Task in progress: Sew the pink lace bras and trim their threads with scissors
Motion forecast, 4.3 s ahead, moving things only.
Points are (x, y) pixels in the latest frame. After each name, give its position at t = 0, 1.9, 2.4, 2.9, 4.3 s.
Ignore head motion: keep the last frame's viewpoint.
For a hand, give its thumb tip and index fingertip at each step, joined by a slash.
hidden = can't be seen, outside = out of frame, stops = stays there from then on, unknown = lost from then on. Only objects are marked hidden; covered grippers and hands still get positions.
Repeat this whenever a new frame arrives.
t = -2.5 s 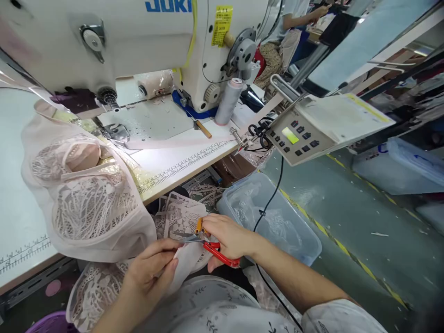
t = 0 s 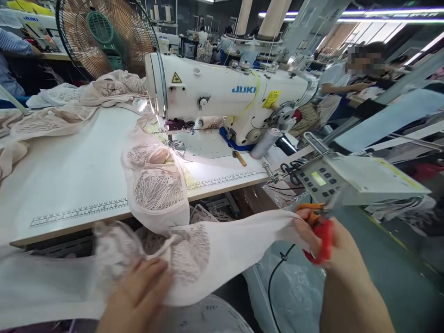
red and orange scissors: (323, 222) (194, 242) (220, 277) (197, 250) (195, 239)
pink lace bra: (154, 180) (174, 230) (154, 261) (164, 271) (178, 286)
right hand: (289, 220)/(297, 222) (194, 271)/(203, 262) (226, 288)/(230, 278) (205, 260)/(212, 252) (208, 259)/(214, 252)

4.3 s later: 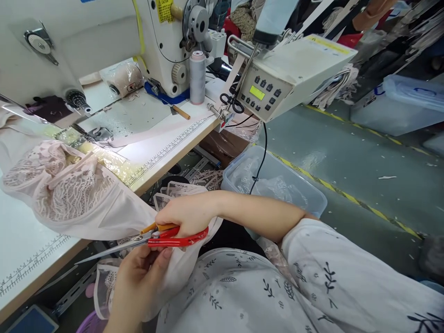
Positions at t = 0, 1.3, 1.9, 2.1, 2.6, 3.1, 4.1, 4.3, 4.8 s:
red and orange scissors: (153, 238) (201, 222) (201, 246) (205, 248) (200, 252) (192, 235) (174, 256) (170, 261) (171, 257)
pink lace bra: (170, 277) (163, 259) (153, 286) (154, 287) (157, 287) (167, 281) (165, 255) (155, 276) (139, 288)
left hand: (168, 249)/(168, 245) (147, 258)/(147, 261) (149, 253)/(148, 261) (153, 253)/(151, 260) (160, 251)/(154, 260) (173, 257)/(177, 265) (137, 278)/(148, 280) (146, 276)/(161, 273) (108, 305)/(125, 282)
right hand: (177, 245)/(179, 237) (198, 245)/(196, 239) (208, 262)/(216, 253) (213, 258)/(217, 253) (203, 270)/(211, 259) (184, 265)/(192, 249) unknown

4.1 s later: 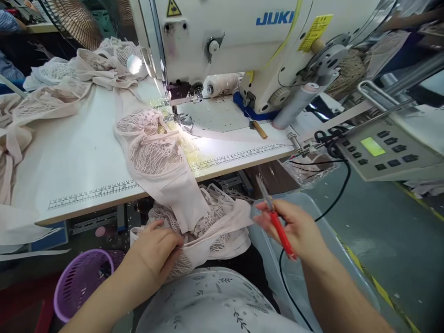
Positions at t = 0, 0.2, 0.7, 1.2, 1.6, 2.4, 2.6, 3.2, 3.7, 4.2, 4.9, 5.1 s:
red and orange scissors: (216, 247) (212, 249) (208, 246) (235, 252) (251, 221) (240, 223) (235, 221) (242, 242) (239, 242) (251, 249) (264, 274) (260, 269)
pink lace bra: (205, 240) (193, 252) (174, 253) (192, 250) (218, 260) (212, 259) (209, 260) (202, 255) (200, 257) (208, 272) (237, 306) (233, 294)
left hand: (178, 244)/(182, 251) (185, 247)/(193, 253) (146, 249)/(161, 240) (171, 232)/(168, 208) (209, 234)/(217, 208) (220, 231)/(217, 245) (217, 233)/(205, 242) (214, 227)/(207, 231) (211, 229)/(206, 231) (212, 248)/(204, 255) (234, 293)/(229, 302) (228, 279)/(222, 290)

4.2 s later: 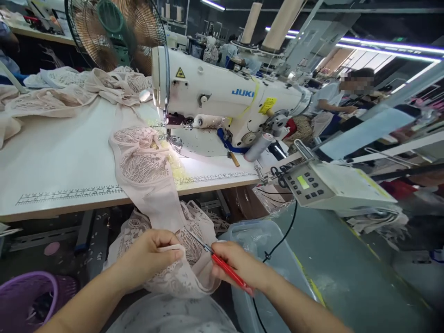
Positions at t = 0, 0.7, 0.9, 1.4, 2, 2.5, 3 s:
red and orange scissors: (217, 259) (226, 283) (223, 279) (220, 265) (212, 259) (209, 256) (209, 256)
pink lace bra: (177, 276) (198, 302) (196, 293) (193, 268) (189, 257) (182, 252) (182, 251)
left hand: (184, 252)/(175, 260) (196, 289)/(192, 300) (194, 278)/(187, 290) (191, 255)/(188, 263) (193, 246)/(186, 259) (187, 242)/(184, 252) (184, 240)/(180, 251)
right hand: (204, 274)/(223, 267) (223, 300)/(234, 288) (224, 291)/(235, 287) (219, 281)/(226, 267) (217, 265)/(220, 260) (207, 266)/(217, 259) (208, 261)/(216, 259)

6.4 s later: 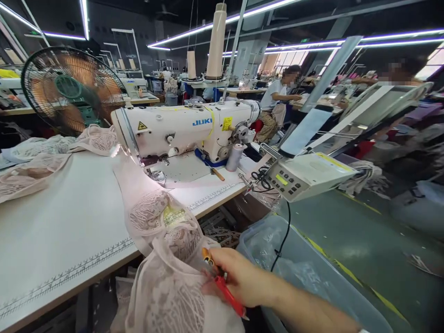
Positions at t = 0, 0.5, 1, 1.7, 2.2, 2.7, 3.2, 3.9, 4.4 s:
red and orange scissors: (219, 279) (214, 307) (206, 271) (199, 266) (199, 269) (234, 283) (225, 313) (223, 305) (209, 283)
pink lace bra: (166, 296) (182, 311) (180, 308) (201, 308) (204, 309) (192, 303) (194, 297) (195, 302) (209, 308)
right hand: (202, 295)/(217, 280) (221, 319)/(221, 310) (214, 277)/(219, 268) (212, 280)/(216, 266) (209, 279)/(214, 267) (219, 314)/(229, 282) outside/(237, 326) (217, 330)/(233, 319) (209, 302)/(214, 295)

